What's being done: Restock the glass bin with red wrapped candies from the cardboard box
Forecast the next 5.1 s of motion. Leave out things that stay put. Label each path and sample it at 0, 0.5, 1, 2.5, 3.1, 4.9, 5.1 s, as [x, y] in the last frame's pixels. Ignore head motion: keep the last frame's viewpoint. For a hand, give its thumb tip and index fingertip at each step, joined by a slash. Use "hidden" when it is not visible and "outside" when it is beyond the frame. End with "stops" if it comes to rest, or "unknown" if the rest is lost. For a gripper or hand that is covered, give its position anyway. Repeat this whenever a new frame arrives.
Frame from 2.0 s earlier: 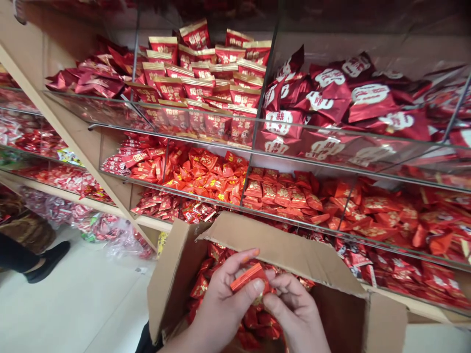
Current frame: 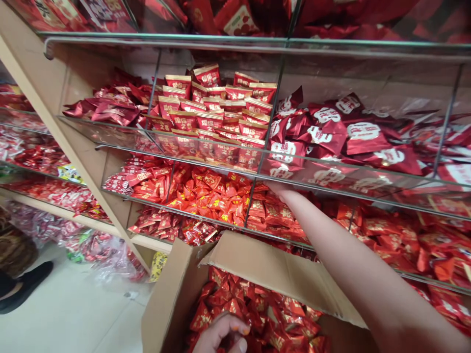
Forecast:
red wrapped candy with gold print: hidden hidden hidden [277, 312] [271, 345] [259, 206] [259, 206]
red wrapped candy with gold print: hidden hidden hidden [248, 321] [240, 327] hidden [236, 337]

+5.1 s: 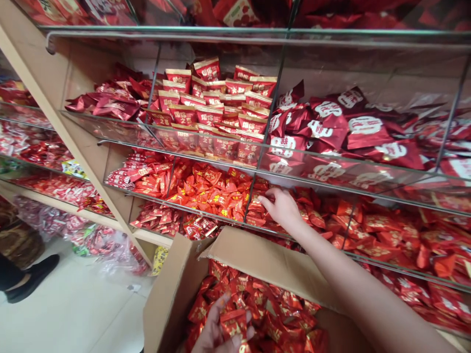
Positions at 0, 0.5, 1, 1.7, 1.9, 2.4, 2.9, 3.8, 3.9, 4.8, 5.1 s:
red wrapped candy with gold print: [234, 327] [263, 296] [283, 242] [263, 208] [259, 210] [259, 206] [260, 206] [259, 207] [259, 207] hidden hidden
left hand: [238, 336]/[232, 295] [268, 300]/[243, 243] [256, 295]/[251, 271] [258, 351]/[254, 340] outside/[257, 349] outside outside outside outside [240, 352]/[245, 347] [240, 350]/[243, 346]
right hand: [262, 198]/[265, 196] [263, 282]/[262, 275] [291, 240]/[292, 237] [267, 207]/[265, 205] [263, 211]/[261, 210] [262, 212]/[261, 205] [276, 203]/[265, 198] [262, 206]/[262, 209] [262, 205]/[263, 209] outside/[250, 349] [274, 351]/[257, 351]

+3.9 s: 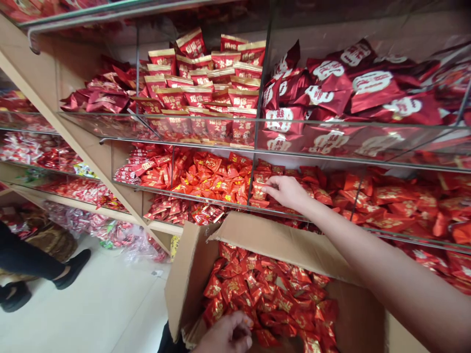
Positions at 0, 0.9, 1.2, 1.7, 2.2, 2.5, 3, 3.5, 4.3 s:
red wrapped candy with gold print: hidden hidden hidden hidden [263, 315] [268, 304] [270, 295] [278, 297] [268, 272]
left hand: [253, 346]/[253, 335] [252, 320]/[256, 316] [251, 318]/[254, 315] [259, 323]/[263, 321] [274, 327]/[274, 311] [278, 321]/[272, 290] [278, 306]/[271, 281] [273, 284]/[272, 282] [281, 284]/[248, 231]
right hand: [263, 187]/[264, 191] [275, 325]/[262, 318] [284, 318]/[268, 319] [288, 317]/[276, 319] [274, 310]/[269, 300] [277, 285]/[277, 300] [279, 274]/[281, 291] [292, 280]/[289, 293] [281, 275]/[280, 288]

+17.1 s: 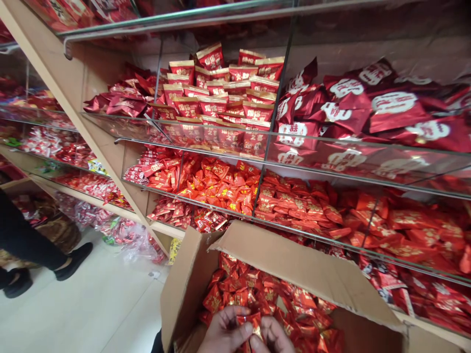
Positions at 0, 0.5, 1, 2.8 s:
red wrapped candy with gold print: [251, 328] [259, 324] [269, 321] [276, 297]

